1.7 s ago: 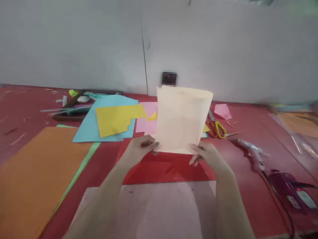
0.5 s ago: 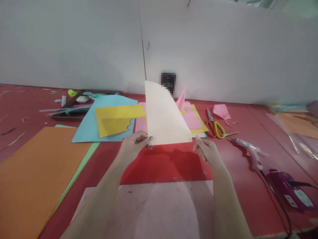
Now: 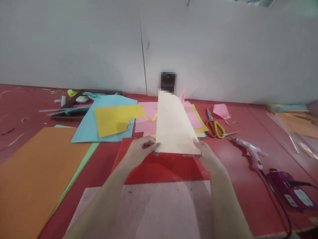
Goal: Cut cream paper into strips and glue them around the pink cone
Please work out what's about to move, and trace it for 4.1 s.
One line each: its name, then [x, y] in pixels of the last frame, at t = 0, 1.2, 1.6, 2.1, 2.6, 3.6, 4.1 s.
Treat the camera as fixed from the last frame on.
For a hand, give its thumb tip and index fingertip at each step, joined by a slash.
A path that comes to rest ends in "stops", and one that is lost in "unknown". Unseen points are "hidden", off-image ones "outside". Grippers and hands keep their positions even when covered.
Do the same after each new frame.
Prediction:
folded cream paper sheets: [175, 127] [183, 130] [179, 132] [174, 136] [180, 144] [173, 173] [173, 174]
left hand: [159, 145]/[155, 150] [162, 148]/[157, 154] [159, 149]/[159, 143] [157, 141]/[153, 150] [162, 145]/[158, 154] [159, 144]/[156, 153] [157, 142]/[156, 146]
right hand: [193, 139]/[183, 139] [192, 142]/[188, 135] [191, 141]/[186, 138] [187, 144]/[181, 140] [188, 143]/[185, 138] [185, 144]/[180, 139] [182, 144]/[181, 142]

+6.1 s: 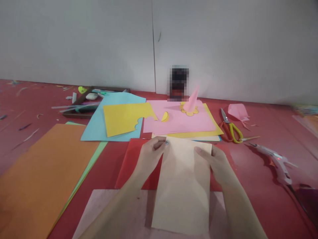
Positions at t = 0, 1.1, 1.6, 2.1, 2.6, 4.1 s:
folded cream paper sheets: [185, 183] [184, 184] [184, 184] [183, 185] [182, 186] [176, 211]
left hand: [168, 143]/[168, 142] [168, 142]/[166, 147] [167, 142]/[167, 146] [167, 142]/[166, 147] [166, 142]/[165, 147] [182, 158]/[180, 163]
right hand: [197, 149]/[194, 146] [196, 149]/[194, 147] [196, 150]/[194, 147] [196, 149]/[194, 147] [196, 150]/[193, 145] [200, 150]/[191, 162]

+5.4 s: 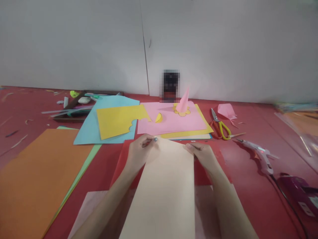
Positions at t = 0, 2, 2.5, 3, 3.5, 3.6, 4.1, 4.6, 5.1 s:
folded cream paper sheets: [165, 193] [169, 185] [166, 204] [167, 206] [159, 192] [162, 192] [161, 175] [163, 176] [167, 178]
left hand: [156, 140]/[155, 143] [161, 141]/[157, 146] [174, 157]/[172, 162] [174, 158]/[175, 163] [156, 141]/[155, 143] [155, 139]/[153, 142] [147, 134]/[145, 137] [148, 134]/[146, 137] [151, 136]/[149, 139]
right hand: [188, 145]/[185, 150] [204, 141]/[187, 157] [184, 153]/[183, 167] [179, 168]/[184, 176] [187, 152]/[186, 155] [188, 147]/[187, 151] [200, 139]/[196, 141] [205, 137]/[204, 141] [199, 139]/[196, 135]

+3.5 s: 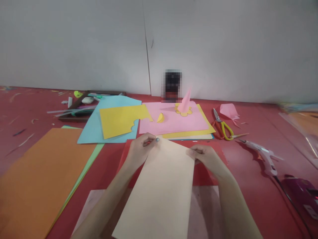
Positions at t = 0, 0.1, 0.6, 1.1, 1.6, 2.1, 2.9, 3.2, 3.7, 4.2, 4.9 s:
folded cream paper sheets: [160, 191] [163, 191] [163, 174] [165, 176] [169, 178] [168, 179] [168, 181] [166, 180] [172, 177] [178, 171] [176, 171]
left hand: [158, 140]/[156, 143] [157, 139]/[155, 141] [149, 134]/[147, 137] [150, 134]/[148, 137] [153, 135]/[151, 138] [154, 136]/[153, 139] [156, 137]/[155, 140] [152, 135]/[151, 139] [151, 135]/[150, 138] [146, 132]/[156, 134] [155, 137]/[154, 146]
right hand: [188, 152]/[188, 155] [189, 147]/[189, 151] [202, 139]/[197, 141] [207, 137]/[206, 141] [200, 139]/[198, 135] [197, 142]/[207, 128] [189, 146]/[183, 147] [187, 149]/[184, 152] [186, 149]/[189, 160] [189, 147]/[196, 158] [188, 149]/[190, 158]

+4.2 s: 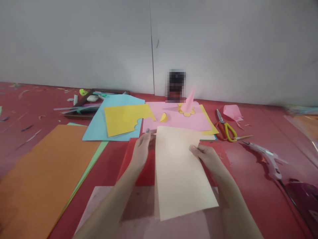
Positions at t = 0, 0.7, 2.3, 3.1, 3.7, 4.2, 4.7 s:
folded cream paper sheets: [181, 170] [179, 170] [180, 150] [176, 145] [170, 138] [168, 136] [164, 134]
left hand: [150, 131]/[160, 133] [158, 136]/[157, 145] unknown
right hand: [192, 147]/[199, 158] [191, 148]/[193, 158] [193, 147]/[193, 153] [191, 147]/[191, 155] [187, 150]/[191, 157] [186, 152]/[190, 158] [186, 153]/[190, 161]

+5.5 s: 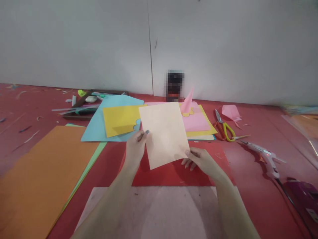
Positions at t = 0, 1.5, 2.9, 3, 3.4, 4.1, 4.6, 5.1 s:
folded cream paper sheets: [164, 134] [171, 147] [182, 170] [181, 169] [181, 154] [177, 154] [178, 159] [177, 152]
left hand: [149, 133]/[146, 141] [158, 137]/[158, 142] [185, 160]/[179, 165] [181, 157]/[176, 161] [145, 135]/[143, 138] [140, 144]/[143, 142] [136, 146]/[137, 150] [139, 145]/[145, 141]
right hand: [186, 150]/[187, 160] [205, 140]/[205, 136] [190, 149]/[179, 145] [189, 153]/[181, 146] [213, 148]/[204, 145] [214, 150]/[204, 144] [219, 146]/[218, 149] [217, 145]/[216, 147]

